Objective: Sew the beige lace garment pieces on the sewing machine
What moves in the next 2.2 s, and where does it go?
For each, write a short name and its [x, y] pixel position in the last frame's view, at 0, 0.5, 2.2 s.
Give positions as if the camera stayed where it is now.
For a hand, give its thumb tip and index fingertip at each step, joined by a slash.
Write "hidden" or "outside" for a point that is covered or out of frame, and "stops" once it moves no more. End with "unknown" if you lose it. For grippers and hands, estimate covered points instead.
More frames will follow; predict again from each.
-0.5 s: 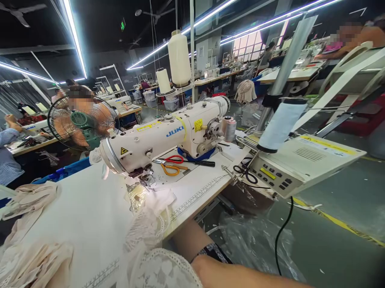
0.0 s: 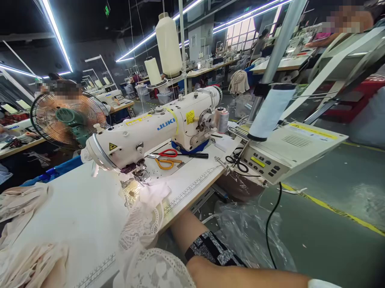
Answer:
beige lace bra piece: [147, 248] [147, 249] outside
right hand: outside [174, 261]/[175, 263] outside

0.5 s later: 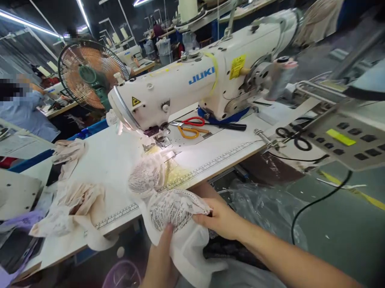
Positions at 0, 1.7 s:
beige lace bra piece: [167, 204] [177, 258]
left hand: [168, 228]/[174, 220] [182, 267]/[186, 262]
right hand: [192, 219]/[193, 221] [188, 252]/[201, 261]

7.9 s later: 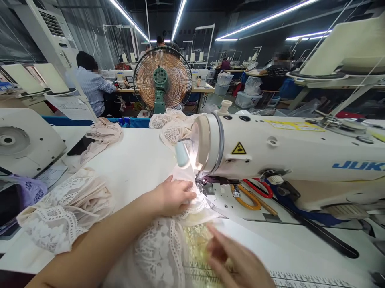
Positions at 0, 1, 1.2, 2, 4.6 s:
beige lace bra piece: [170, 228] [175, 230] [174, 226] [172, 223] [166, 204]
left hand: [187, 205]/[195, 198] [197, 213]/[194, 218] [195, 208]/[193, 212] [194, 199]/[193, 202] unknown
right hand: [211, 257]/[203, 225] [209, 213]/[205, 219] [209, 205]/[206, 214] [212, 208]/[201, 202] [216, 192]/[210, 194]

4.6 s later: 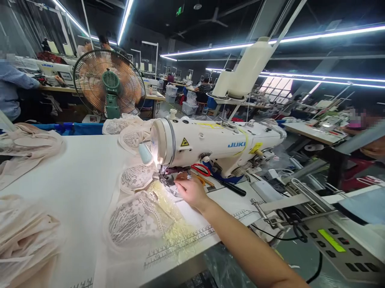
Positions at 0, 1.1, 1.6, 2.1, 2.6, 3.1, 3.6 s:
beige lace bra piece: [135, 206] [135, 206] [139, 211] [140, 210] [148, 210] stops
right hand: [178, 183]/[173, 186] [177, 184]/[172, 186] [187, 192]/[182, 192] [150, 249]/[144, 234] [170, 221]/[168, 228] [171, 210]/[166, 213] [172, 211]/[166, 206]

